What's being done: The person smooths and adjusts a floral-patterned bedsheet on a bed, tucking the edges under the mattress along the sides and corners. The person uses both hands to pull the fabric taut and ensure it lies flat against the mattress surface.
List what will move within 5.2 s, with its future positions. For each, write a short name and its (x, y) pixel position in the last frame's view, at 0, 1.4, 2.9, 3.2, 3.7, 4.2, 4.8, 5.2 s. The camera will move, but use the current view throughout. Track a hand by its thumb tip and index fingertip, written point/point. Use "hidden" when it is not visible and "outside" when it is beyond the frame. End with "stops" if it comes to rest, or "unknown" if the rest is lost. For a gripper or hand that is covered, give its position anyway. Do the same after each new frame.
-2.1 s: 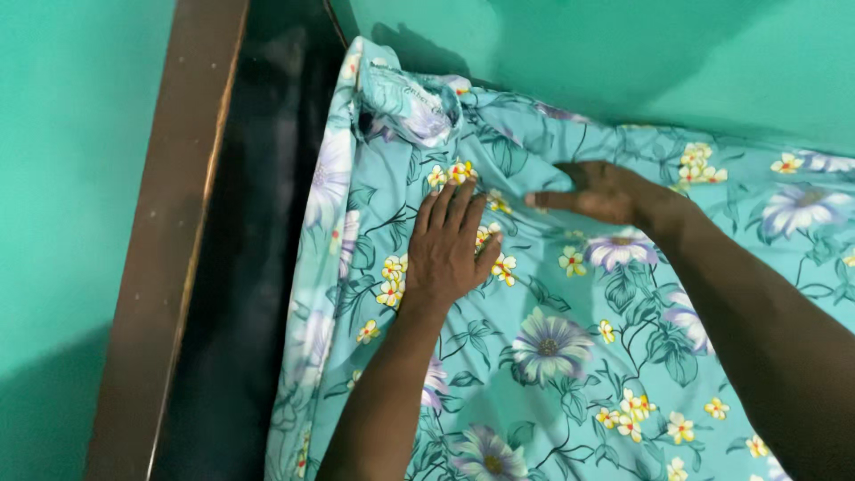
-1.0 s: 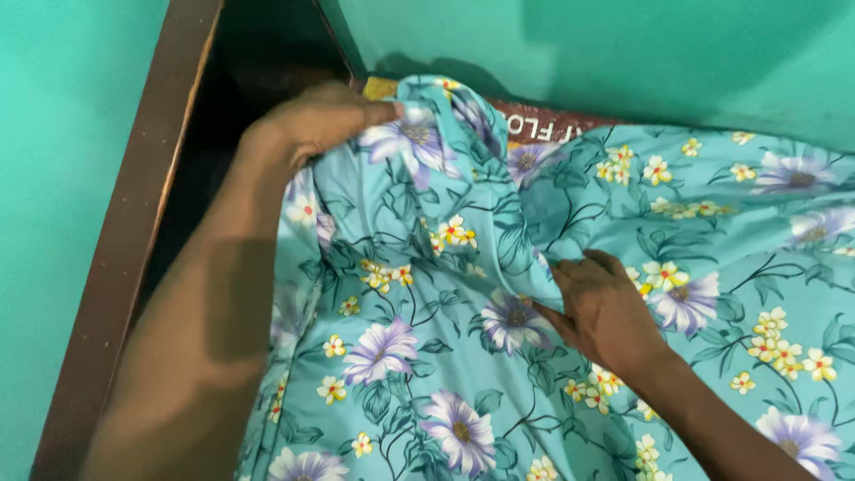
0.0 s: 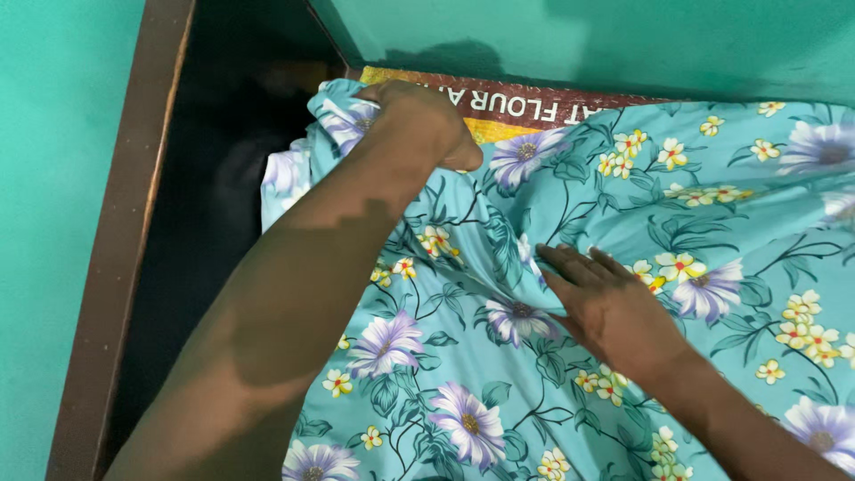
teal floral bedsheet: (521, 301) (529, 277) (528, 261) (518, 261) (521, 265) (527, 264) (509, 243) (502, 236)
left hand: (437, 161)/(426, 146) (420, 126)/(399, 87) (444, 92)/(440, 93) (424, 78)/(425, 73) (441, 107)/(411, 108) (418, 79)/(379, 93) (423, 154)/(398, 102) (422, 158)/(390, 103)
right hand: (558, 316)/(540, 267) (635, 149)/(660, 128) (519, 125)/(523, 97) (514, 141)/(520, 101) (523, 130)/(546, 111) (597, 123)/(619, 119) (578, 148)/(600, 91) (581, 153)/(603, 93)

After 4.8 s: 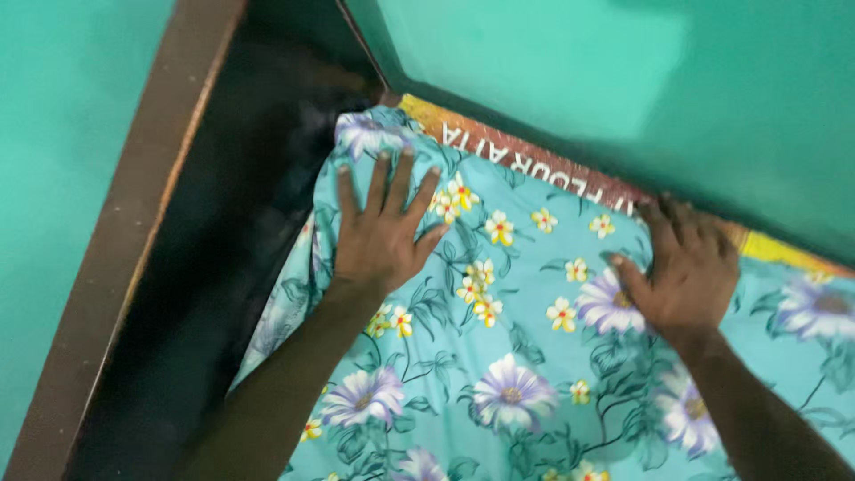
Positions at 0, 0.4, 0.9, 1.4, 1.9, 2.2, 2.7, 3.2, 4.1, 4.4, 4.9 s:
teal floral bedsheet: (514, 341) (509, 331) (491, 328) (487, 341) (475, 355) (481, 343) (485, 342) (483, 340) (473, 340) (465, 344) (450, 335)
left hand: (448, 225)/(434, 167) (445, 225)/(425, 163) (441, 221)/(424, 161) (450, 284)/(424, 242) (342, 216)/(301, 204) (362, 146)/(346, 141) (346, 155)/(342, 138) (431, 140)/(432, 134) (445, 160)/(403, 136) (381, 225)/(366, 172) (398, 222)/(339, 185)
right hand: (609, 255)/(648, 203) (611, 259)/(651, 203) (610, 252)/(650, 206) (607, 255)/(648, 205) (613, 254)/(652, 198) (614, 258)/(654, 202) (616, 257)/(653, 203) (617, 258)/(649, 205) (616, 259)/(649, 210) (621, 259)/(656, 216) (635, 255)/(664, 216)

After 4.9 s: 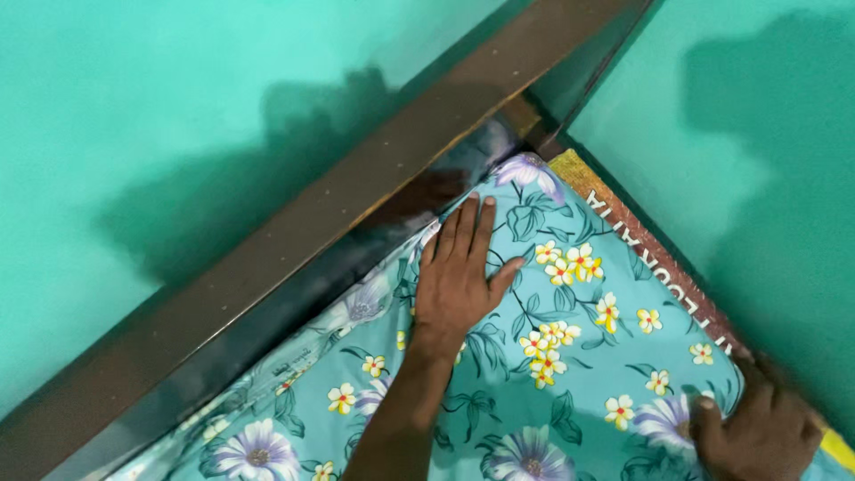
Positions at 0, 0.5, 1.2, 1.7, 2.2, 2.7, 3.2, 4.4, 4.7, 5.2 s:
teal floral bedsheet: (501, 381) (497, 386) (439, 440) (419, 440) (401, 443) (404, 443) (392, 432) (380, 463) (372, 475) outside
left hand: (520, 258)/(486, 200) (529, 279)/(513, 234) (396, 364)/(356, 320) (390, 362)/(348, 323) (385, 367)/(344, 322) (371, 368)/(344, 327) (335, 379)/(295, 361) (324, 365)/(312, 354) (304, 362)/(297, 353) (246, 424)/(241, 415)
right hand: (705, 394)/(748, 371) (721, 384)/(758, 359) (715, 372)/(735, 352) unknown

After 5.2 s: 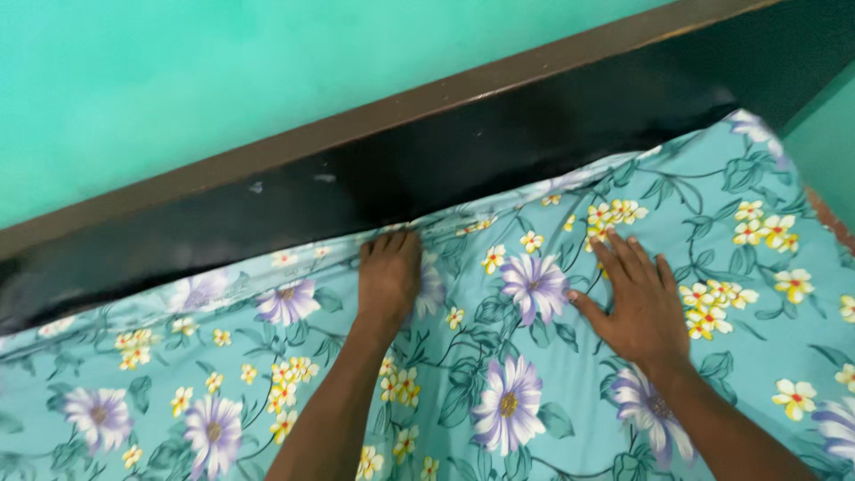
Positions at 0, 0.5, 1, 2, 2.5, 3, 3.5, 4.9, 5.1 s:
teal floral bedsheet: (474, 347) (462, 348) (456, 351) (489, 349) (500, 349) (501, 353) (506, 361) (603, 349) (590, 353)
left hand: (416, 253)/(415, 245) (416, 243)/(393, 225) (375, 236)/(381, 223) (475, 230)/(461, 238) (461, 224)/(435, 240) (482, 226)/(474, 216) (578, 194)/(539, 210) (703, 157)/(663, 174) (691, 182)/(667, 170)
right hand: (571, 295)/(598, 239) (570, 296)/(596, 241) (567, 297)/(595, 242) (584, 298)/(614, 245) (618, 211)/(621, 181) (638, 202)/(669, 164) (699, 262)/(713, 185) (735, 274)/(748, 228) (683, 243)/(692, 196)

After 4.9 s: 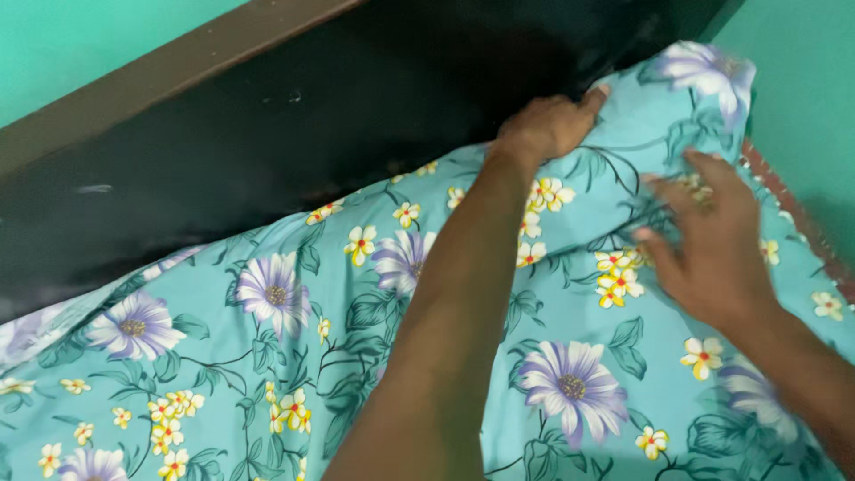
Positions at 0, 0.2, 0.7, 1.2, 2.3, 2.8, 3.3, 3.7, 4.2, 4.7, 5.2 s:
teal floral bedsheet: (514, 321) (499, 329) (421, 343) (359, 352) (304, 359) (204, 395) (238, 376) (236, 381) (243, 372) (240, 385) (257, 377)
left hand: (613, 84)/(577, 107) (594, 122)/(569, 107) (302, 282)/(261, 238) (285, 281)/(245, 243) (274, 279)/(242, 243) (272, 282)/(224, 248) (187, 288)/(169, 282) (170, 303)/(156, 281) (123, 303)/(121, 292) (146, 282)/(147, 298) (139, 281)/(143, 298)
right hand: (642, 228)/(656, 174) (593, 194)/(601, 135) (614, 212)/(648, 142) (593, 249)/(613, 202) (407, 277)/(450, 225) (365, 283)/(422, 240) stops

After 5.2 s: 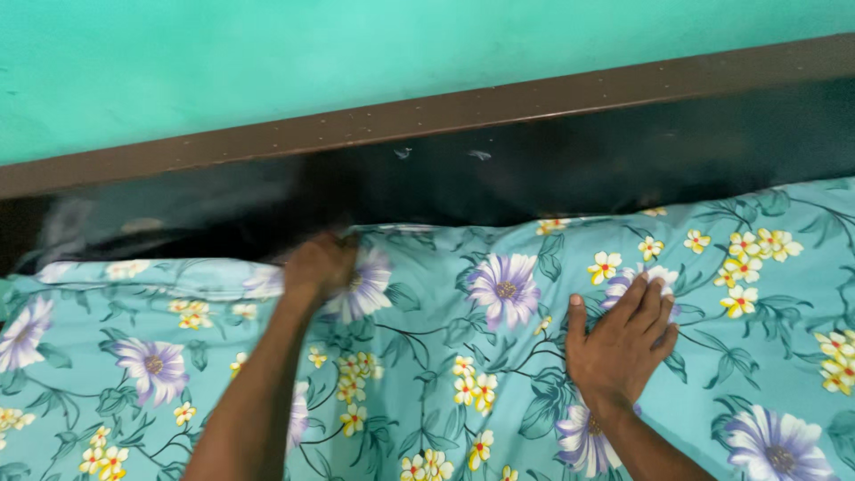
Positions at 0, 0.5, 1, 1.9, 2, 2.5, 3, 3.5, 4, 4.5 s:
teal floral bedsheet: (441, 354) (442, 358) (446, 354) (449, 341) (451, 342) (455, 334) (465, 339) (427, 345) (502, 335) (532, 333)
left hand: (354, 237)/(337, 253) (343, 268)/(344, 262) (517, 263)/(496, 231) (647, 271)/(609, 234) (652, 285)/(617, 232) (646, 261)/(621, 231) (432, 254)/(404, 243) (340, 257)/(335, 260) (341, 258)/(330, 265) (340, 262)/(330, 267)
right hand: (575, 299)/(648, 276) (574, 300)/(646, 275) (574, 298)/(648, 275) (577, 300)/(647, 278) (579, 301)/(653, 281) (575, 322)/(642, 277) (591, 296)/(644, 270) (582, 297)/(644, 270) (665, 260)/(702, 228) (816, 209)/(833, 216)

